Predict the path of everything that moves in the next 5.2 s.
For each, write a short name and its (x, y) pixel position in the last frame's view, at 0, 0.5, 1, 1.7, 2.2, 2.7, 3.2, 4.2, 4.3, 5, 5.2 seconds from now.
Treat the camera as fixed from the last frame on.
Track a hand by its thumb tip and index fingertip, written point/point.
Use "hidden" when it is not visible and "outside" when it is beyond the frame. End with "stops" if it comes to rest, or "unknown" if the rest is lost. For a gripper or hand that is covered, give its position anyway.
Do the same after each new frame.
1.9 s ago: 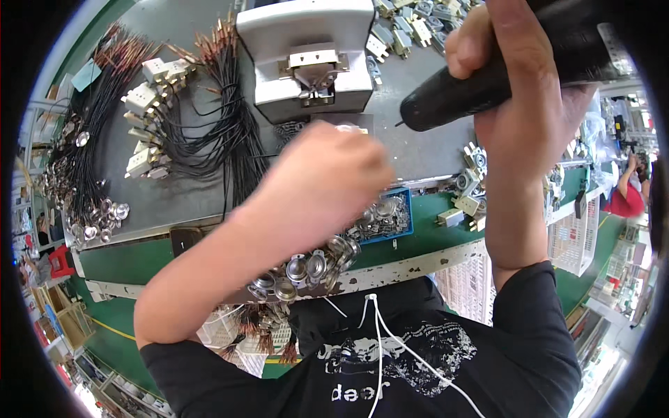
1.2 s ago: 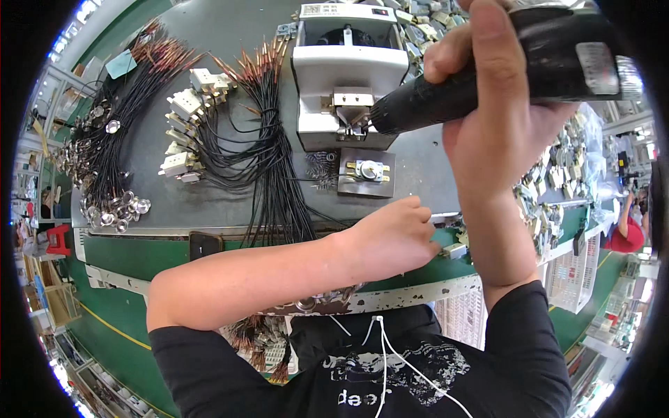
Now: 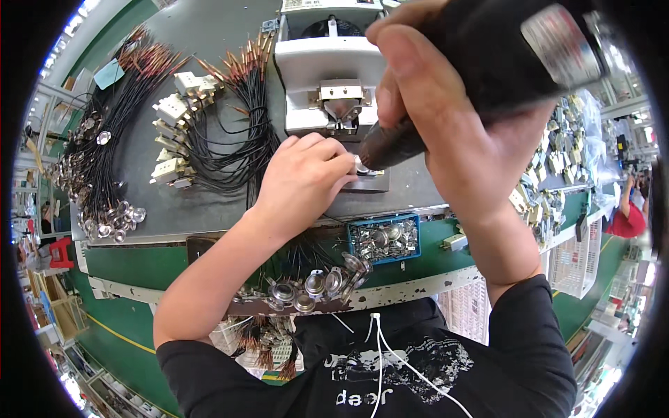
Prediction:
black electric screwdriver: (476, 78) (428, 70) (378, 81) (394, 82) (486, 46) stops
white and grey thermostat housing: (363, 165) (366, 168) (364, 168) (366, 175) (367, 181) (261, 152) (175, 134) (165, 149) stops
white and grey thermostat housing: hidden hidden hidden hidden (460, 129) (454, 125) (442, 161) (365, 163) stops
bundle of black wires with metal discs: (261, 157) (261, 157) (261, 157) (261, 157) (261, 157) (261, 157) (261, 157) (261, 157) (261, 157) (264, 203) (265, 202)
left hand: (349, 177)/(347, 171) (341, 181)/(340, 175) (341, 178)/(338, 168) (344, 180)/(339, 160) (345, 194)/(360, 170) unknown
right hand: (356, 75)/outside (336, 102)/(343, 61) (308, 96)/outside (332, 98)/(335, 39) (477, 117)/(483, 85) (453, 135)/(448, 109) (447, 174)/(436, 138) (373, 188)/(360, 162) (374, 188)/(361, 163) (363, 188)/(351, 173) (320, 220)/(318, 207)

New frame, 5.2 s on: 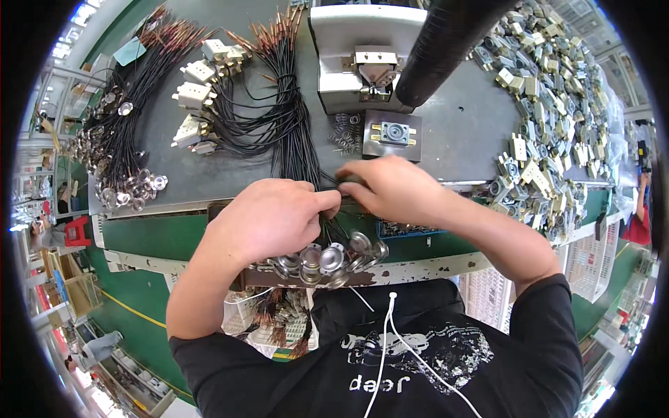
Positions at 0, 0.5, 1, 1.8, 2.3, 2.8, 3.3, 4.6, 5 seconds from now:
bundle of black wires with metal discs: (296, 159) (287, 161) (294, 160) (297, 155) (296, 156) (299, 164) (299, 162) (319, 189) (319, 189)
single black wire with metal disc: (340, 182) (319, 171) (334, 162) (337, 157) (355, 153) (343, 155) (346, 157) (400, 156) (394, 162)
small metal spring: hidden hidden hidden hidden hidden hidden hidden (348, 132) (370, 124)
left hand: (311, 219)/(319, 212) (286, 222)/(293, 218) (290, 212)/(303, 203) (299, 213)/(311, 202) (279, 210)/(287, 205) (295, 231)/(316, 217) (294, 237)/(314, 227) (344, 138)/(338, 126) (368, 130)/(361, 121)
right hand: (347, 188)/(345, 175) (317, 162)/(321, 161) (329, 172)/(323, 171) (332, 164)/(316, 141) (347, 164)/(331, 147) (336, 165)/(317, 137) (338, 165)/(318, 139) (410, 166)/(421, 143) (416, 180)/(414, 164)

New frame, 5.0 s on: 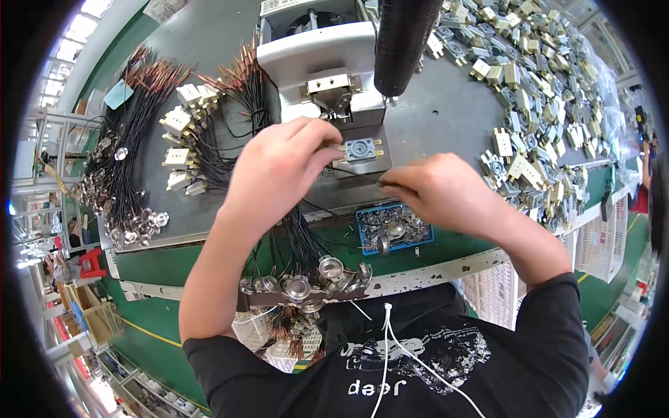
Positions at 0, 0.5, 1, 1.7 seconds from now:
left hand: (338, 155)/(329, 147) (358, 157)/(353, 147) (342, 183)/(351, 170) (337, 193)/(345, 177)
right hand: (396, 194)/(393, 179) (398, 223)/(381, 191) (406, 167)/(401, 141) (390, 187)/(374, 166)

